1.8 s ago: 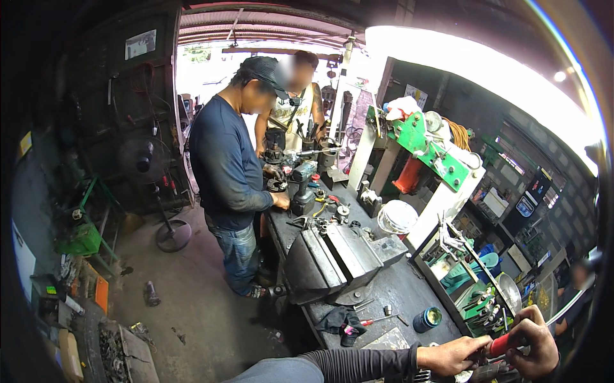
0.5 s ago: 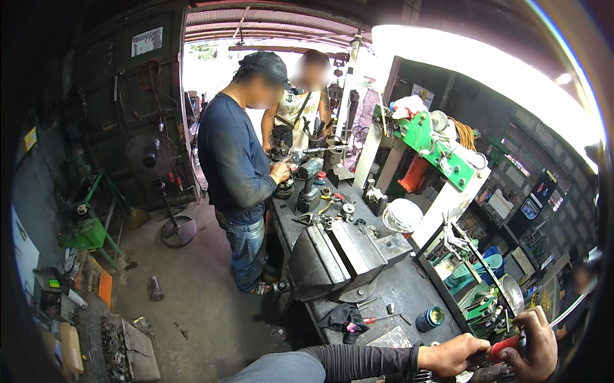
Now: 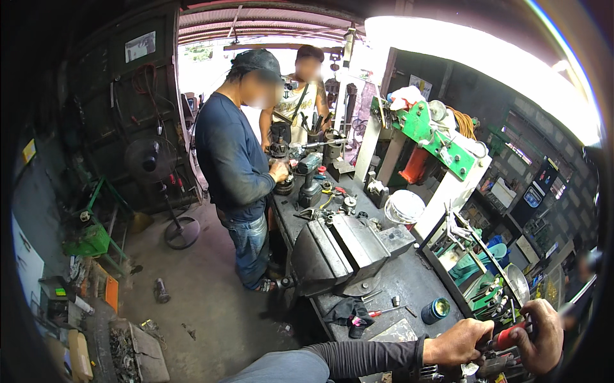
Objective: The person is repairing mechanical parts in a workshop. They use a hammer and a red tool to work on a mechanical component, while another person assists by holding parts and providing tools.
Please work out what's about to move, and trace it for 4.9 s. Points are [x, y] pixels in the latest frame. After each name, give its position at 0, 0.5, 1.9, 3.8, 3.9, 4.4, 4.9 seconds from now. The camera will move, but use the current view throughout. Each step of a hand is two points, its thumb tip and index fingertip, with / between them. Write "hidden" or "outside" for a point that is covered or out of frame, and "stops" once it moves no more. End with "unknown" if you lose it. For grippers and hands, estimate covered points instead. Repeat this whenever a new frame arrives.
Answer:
right hand: [517, 339]/[525, 321] [516, 342]/[527, 319] [522, 335]/[523, 314] [522, 334]/[526, 310] [522, 333]/[527, 309] [524, 326]/[530, 300] [518, 332]/[542, 295]

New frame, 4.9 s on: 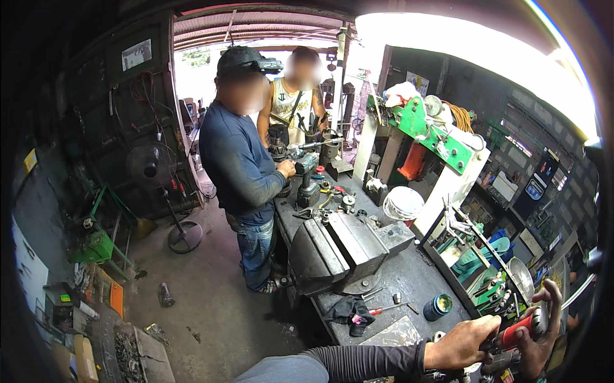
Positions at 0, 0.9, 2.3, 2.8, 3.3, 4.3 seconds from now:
red-handled impact driver: [516, 332] [524, 330] [520, 331] [512, 332] [500, 324] [497, 320]
left hand: [483, 354]/[493, 330] [480, 355]/[491, 333] [473, 356]/[487, 340] [471, 357]/[485, 333] [461, 352]/[475, 340] [462, 350]/[472, 337]
right hand: [519, 326]/[543, 287] [512, 323]/[526, 305] [510, 326]/[525, 301] [502, 327]/[518, 301] [493, 330]/[510, 305] [489, 334]/[502, 309]

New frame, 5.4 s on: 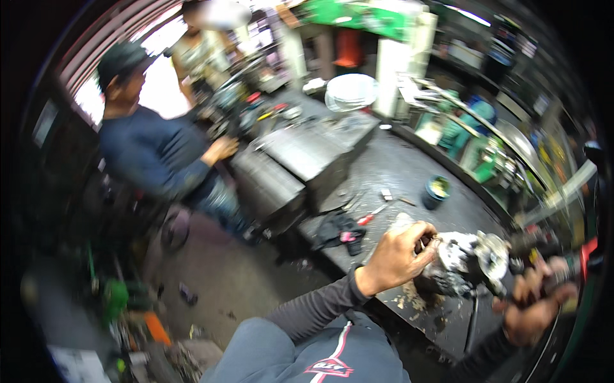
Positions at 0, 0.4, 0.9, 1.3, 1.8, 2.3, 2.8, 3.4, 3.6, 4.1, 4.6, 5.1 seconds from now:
red-handled impact driver: [574, 265] [570, 270] [558, 277] [545, 306] [541, 323] [530, 330] [544, 309] [585, 263] [579, 248] [568, 274] [587, 265] [512, 297]
steel driver bit: hidden hidden hidden hidden hidden hidden hidden hidden hidden hidden [509, 302] [486, 227]
left hand: [436, 244]/[432, 234] [380, 264]/[377, 260] [379, 248]/[374, 244] [406, 222]/[403, 220] [411, 235]/[408, 231] [429, 223]/[430, 216] [311, 320]/[308, 323] [290, 345]/[287, 343] [324, 301]/[324, 297] [497, 260]/[513, 229] [480, 312]/[500, 288] [494, 224]/[501, 214]
right hand: [572, 290]/[554, 266] [560, 293]/[531, 295] [541, 307]/[527, 294] [531, 328]/[514, 319] [525, 342]/[510, 335] [515, 347]/[500, 341] [522, 320]/[513, 316] [565, 274]/[546, 276] [557, 264]/[542, 269] [542, 291]/[527, 298] [559, 274]/[556, 264] [493, 293]/[488, 291]

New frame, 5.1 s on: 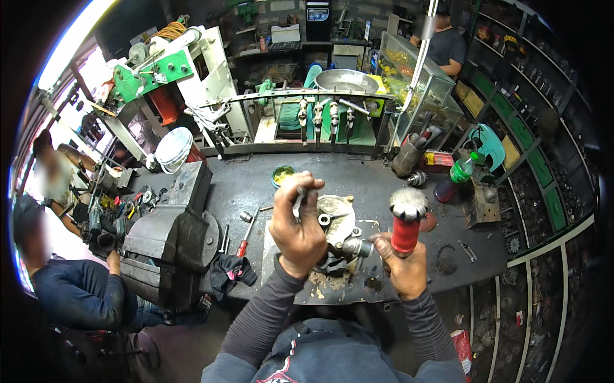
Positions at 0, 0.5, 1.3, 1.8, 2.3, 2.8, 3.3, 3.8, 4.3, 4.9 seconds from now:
red-handled impact driver: [406, 228] [386, 251] [396, 237] [386, 207] [373, 221] [395, 204] [351, 196] [351, 184] [331, 193] [365, 178]
silver alternator: [334, 233] [334, 233] [326, 231] [327, 229] [323, 228] [324, 227] [311, 229] [295, 291] stops
black-handled hammer: [416, 264] [416, 264] [416, 264] [416, 264] [416, 264] [416, 264] [416, 264] [416, 264] [400, 231] [495, 129]
steel driver bit: [298, 201] [287, 240] [317, 246] [326, 246] hidden hidden hidden hidden hidden hidden
left hand: [309, 190]/[306, 178] [300, 246]/[294, 232] [316, 256]/[319, 243] [320, 257]/[321, 243] [322, 257]/[324, 244] [325, 257]/[324, 243] [323, 257]/[323, 242] [405, 251]/[387, 180] [402, 216]/[370, 203] [414, 203]/[390, 192]
right hand: [376, 241]/[373, 241] [356, 265]/[353, 268] [386, 261]/[394, 241] [362, 259]/[384, 194] [376, 260]/[387, 199] [373, 180]/[379, 149] [302, 223]/[311, 172] [408, 186]/[407, 166] [397, 244]/[396, 224] [499, 132]/[500, 102]

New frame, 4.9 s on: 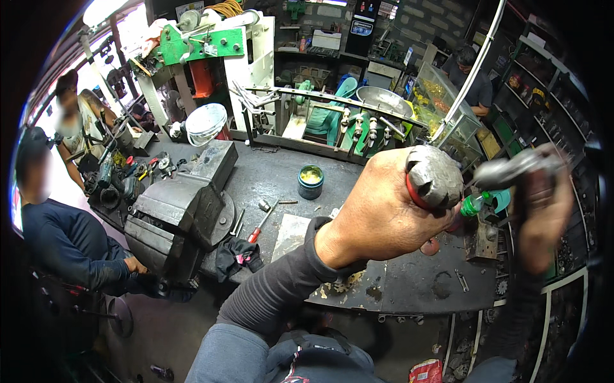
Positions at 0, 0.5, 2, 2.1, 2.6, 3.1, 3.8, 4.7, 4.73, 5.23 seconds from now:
red-handled impact driver: [427, 187] [420, 176] [395, 180] [402, 184] [394, 219] [399, 206] [392, 200] [393, 192] [392, 191] [398, 194]
silver alternator: [355, 271] [355, 271] [355, 271] [355, 271] [359, 238] [356, 236] [357, 237] [339, 253] [339, 251] [322, 248]
black-handled hammer: [518, 172] [513, 147] [402, 280] stops
left hand: [459, 213]/[443, 201] [446, 188]/[435, 177] [425, 199]/[418, 167] [411, 212]/[408, 170] [377, 246]/[365, 200] [379, 247]/[364, 201] [379, 248]/[362, 199] [374, 244]/[378, 196] [375, 243]/[381, 197] [363, 233]/[373, 206]
right hand: [520, 175]/[524, 154] [523, 125]/[516, 82] [440, 211]/[446, 189] [463, 204]/[463, 155] [486, 170]/[429, 155] [458, 173]/[418, 111] [431, 223]/[398, 190] [398, 184]/[393, 123] [396, 180]/[397, 123] [413, 210]/[387, 167]

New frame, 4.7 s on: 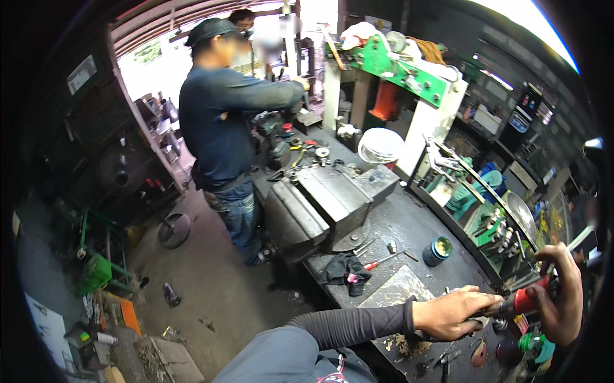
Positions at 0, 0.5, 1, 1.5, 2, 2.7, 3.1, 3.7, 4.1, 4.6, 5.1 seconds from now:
red-handled impact driver: [524, 299] [522, 302] [521, 298] [517, 298] [516, 302] [512, 303] [516, 298] [518, 304] stops
silver alternator: [465, 321] [470, 313] [473, 322] [473, 323] [476, 322] [477, 327] [482, 329] [483, 335] [478, 339] stops
left hand: [474, 328]/[499, 297] [479, 316]/[497, 301] [468, 321]/[487, 304] [467, 314]/[477, 300] [473, 315]/[484, 302] [481, 318]/[490, 303] [482, 322]/[492, 302] [502, 320]/[514, 293] [499, 325]/[513, 292] [490, 323]/[500, 296] [492, 329]/[510, 300]
right hand: [531, 293]/[548, 258] [528, 316]/[536, 284] [529, 304]/[539, 279] [526, 301]/[541, 272] [525, 310]/[538, 280] [527, 297]/[539, 278] [518, 314]/[540, 278] [526, 307]/[541, 283] [526, 308]/[540, 284] [532, 317]/[539, 292] [532, 320]/[543, 293]

